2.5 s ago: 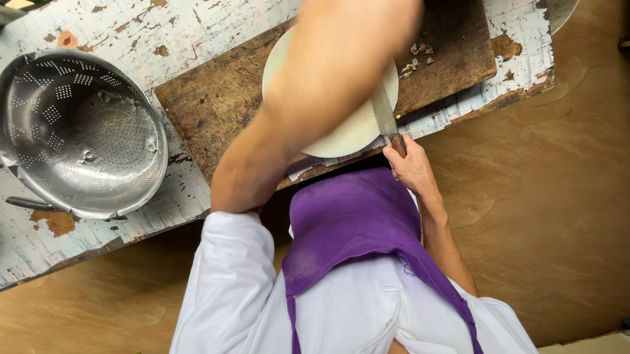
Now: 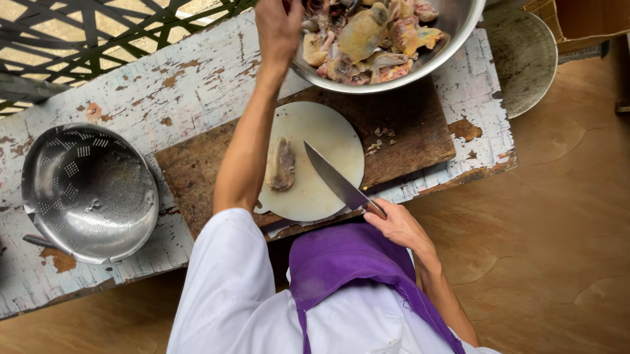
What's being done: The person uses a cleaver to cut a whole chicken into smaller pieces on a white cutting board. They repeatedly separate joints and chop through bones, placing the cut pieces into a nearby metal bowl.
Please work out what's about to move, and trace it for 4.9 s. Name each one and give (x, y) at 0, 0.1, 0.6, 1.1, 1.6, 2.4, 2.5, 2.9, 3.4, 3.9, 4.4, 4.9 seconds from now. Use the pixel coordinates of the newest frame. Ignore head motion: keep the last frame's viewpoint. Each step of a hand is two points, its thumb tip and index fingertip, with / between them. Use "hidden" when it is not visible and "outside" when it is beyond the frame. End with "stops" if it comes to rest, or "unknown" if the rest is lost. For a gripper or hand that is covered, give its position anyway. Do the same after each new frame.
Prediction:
large knife with wooden handle: (341, 184) (346, 183) (357, 177) (356, 175) (356, 174) (356, 173) (356, 173) (354, 172) (353, 172) (353, 164) (330, 153) (339, 159)
small chicken rib piece with yellow skin: hidden (308, 40) (331, 168) (321, 159) (316, 157) (315, 146) (316, 147) (318, 149) (324, 152) (331, 158) (325, 162) (327, 165)
right hand: (367, 214)/(371, 214) (368, 216)/(373, 217) (368, 218)/(376, 212) (365, 218)/(374, 215) (365, 216)/(374, 211) (366, 215)/(377, 213) (366, 215)/(376, 213) (365, 215)/(376, 216) (363, 215)/(375, 214) (360, 208)/(371, 208) (332, 182)/(342, 177) (343, 190)/(352, 185)

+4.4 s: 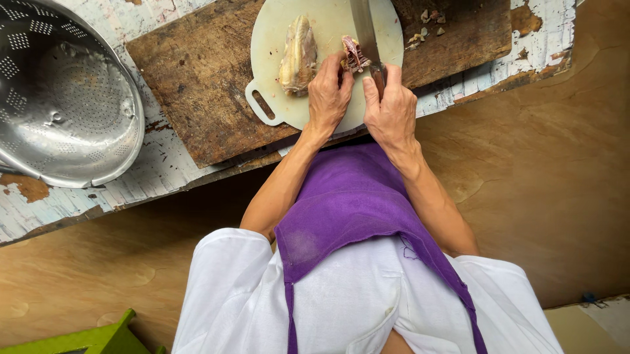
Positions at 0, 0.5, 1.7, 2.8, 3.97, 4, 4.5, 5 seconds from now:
large knife with wooden handle: (367, 37) (379, 45) (373, 46) (388, 50) (363, 59) (363, 59) (438, 46) (370, 41)
small chicken rib piece with yellow skin: (352, 55) (356, 59) (357, 58) (365, 66) (365, 68) (365, 68) (363, 67) (360, 56)
left hand: (347, 71)/(344, 52) (359, 72)/(355, 58) (345, 73)/(348, 61) (362, 55)/(360, 51) (357, 85)/(356, 70) (358, 85)/(356, 69) (356, 84)/(355, 70) (354, 71)/(354, 57)
right hand: (366, 78)/(379, 72) (381, 87)/(391, 82) (375, 82)/(387, 81) (388, 90)/(400, 90) (365, 97)/(378, 92) (366, 96)/(379, 92) (394, 97)/(403, 95) (374, 76)/(386, 78)

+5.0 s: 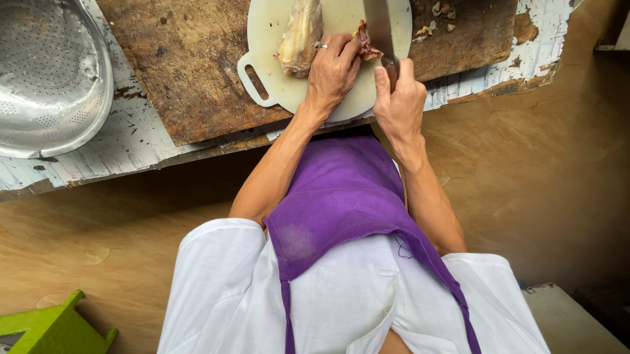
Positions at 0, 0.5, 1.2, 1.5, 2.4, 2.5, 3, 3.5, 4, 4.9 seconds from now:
large knife with wooden handle: (380, 28) (375, 33) (387, 51) (457, 63) (375, 64) (377, 64) (370, 58) (368, 50) (468, 62) (446, 33)
small chicken rib piece with yellow skin: (364, 42) (361, 50) (367, 56) (372, 57) (363, 62) (364, 63) (362, 63) (363, 64) (366, 67) outside
left hand: (356, 58)/(358, 42) (357, 65)/(360, 47) (361, 67)/(361, 54) (362, 70)/(361, 60) (358, 69)/(357, 63) (359, 69)/(357, 58) (358, 74)/(356, 55) (353, 76)/(351, 64) (351, 79)/(349, 65) (379, 69)/(386, 44)
right hand: (379, 66)/(390, 69) (376, 69)/(386, 70) (385, 93)/(396, 100) (413, 110)/(417, 109) (386, 104)/(397, 108) (382, 104)/(393, 108) (376, 107)/(388, 107) (381, 100)/(392, 101) (405, 105)/(411, 102) (432, 89)/(435, 99)

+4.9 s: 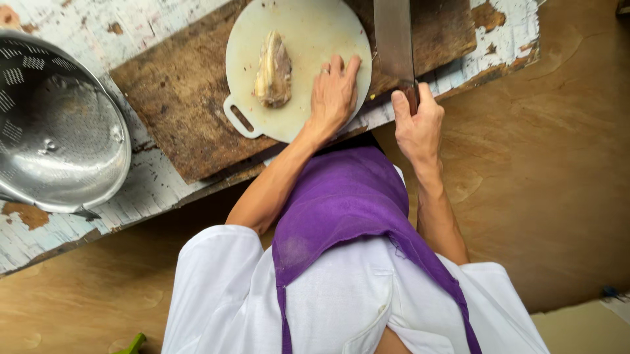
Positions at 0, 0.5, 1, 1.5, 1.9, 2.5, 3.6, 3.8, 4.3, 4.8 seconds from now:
large knife with wooden handle: (395, 41) (397, 37) (344, 60) (334, 73) (336, 72) (336, 74) (330, 56) (320, 61) (336, 70) (324, 64)
long pale bony chicken piece: (273, 71) (273, 71) (273, 71) (279, 60) (280, 56) (307, 57) (300, 67) (308, 73) (292, 84) (304, 77)
left hand: (353, 85)/(353, 62) outside outside (279, 67)/(262, 40) (266, 54)/(278, 30) (313, 89)/(299, 49) (286, 55)/(285, 61) (290, 66)/(289, 73) (280, 78)/(263, 60) (295, 78)/(293, 61)
right hand: (394, 93)/(403, 101) (403, 95)/(406, 103) (363, 102)/(374, 106) (348, 121)/(361, 121) (348, 121)/(361, 122) (347, 123)/(358, 125) (332, 98)/(342, 93) (327, 104)/(337, 97) (341, 112)/(350, 106) (332, 109)/(341, 103)

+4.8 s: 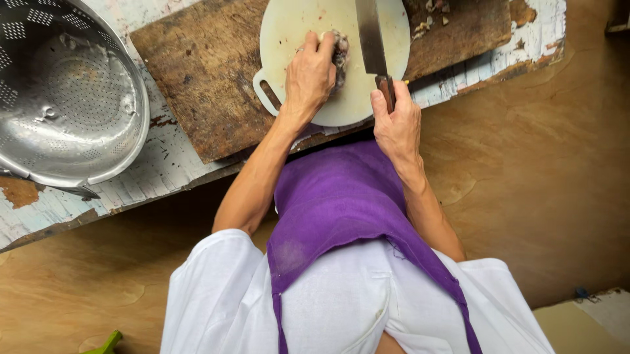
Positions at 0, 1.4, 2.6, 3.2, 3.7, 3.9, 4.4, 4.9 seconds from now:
large knife with wooden handle: (372, 41) (342, 32) (360, 28) (365, 23) (345, 32) (379, 15) (403, 30) (361, 36)
long pale bony chicken piece: (336, 59) (338, 62) (350, 65) (346, 65) (342, 71) (347, 70) (351, 71) (343, 40)
left hand: (326, 60)/(327, 41) (342, 61)/(336, 64) (348, 62)/(341, 64) (339, 66)/(333, 68) (342, 74)/(335, 75) (337, 72)/(332, 69) (348, 62)/(350, 55) (337, 36)/(332, 36)
right hand: (376, 89)/(383, 85) (358, 65)/(372, 59) (372, 66)/(376, 78) (376, 82)/(389, 75) (361, 66)/(375, 67) (382, 54)/(388, 59) (403, 79)/(412, 84) (365, 82)/(377, 81)

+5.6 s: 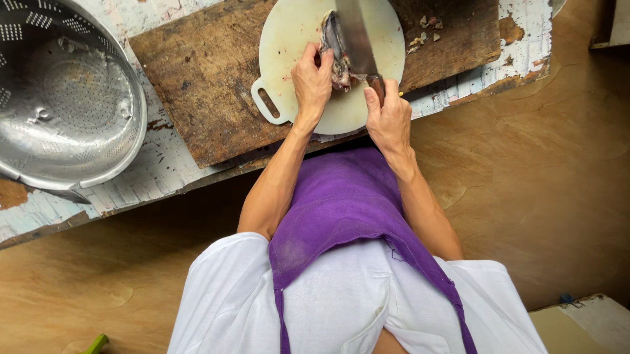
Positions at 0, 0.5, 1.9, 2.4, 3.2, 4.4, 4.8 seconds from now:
large knife with wooden handle: (357, 41) (364, 40) (389, 12) (346, 32) (381, 17) (345, 75) (361, 65)
long pale bony chicken piece: (336, 52) (341, 52) (347, 56) (338, 65) (329, 71) (289, 71) (302, 49)
left hand: (329, 50)/(325, 57) (333, 46)/(330, 46) (327, 52)/(327, 53) (325, 52)/(327, 54) (316, 65)/(318, 66) (280, 74)/(283, 67) (288, 62)/(273, 55)
right hand: (367, 87)/(378, 85) (373, 83)/(380, 84) (394, 64)/(400, 67) (352, 64)/(365, 60) (381, 49)/(386, 54) (360, 123)/(370, 122) (373, 114)/(383, 114)

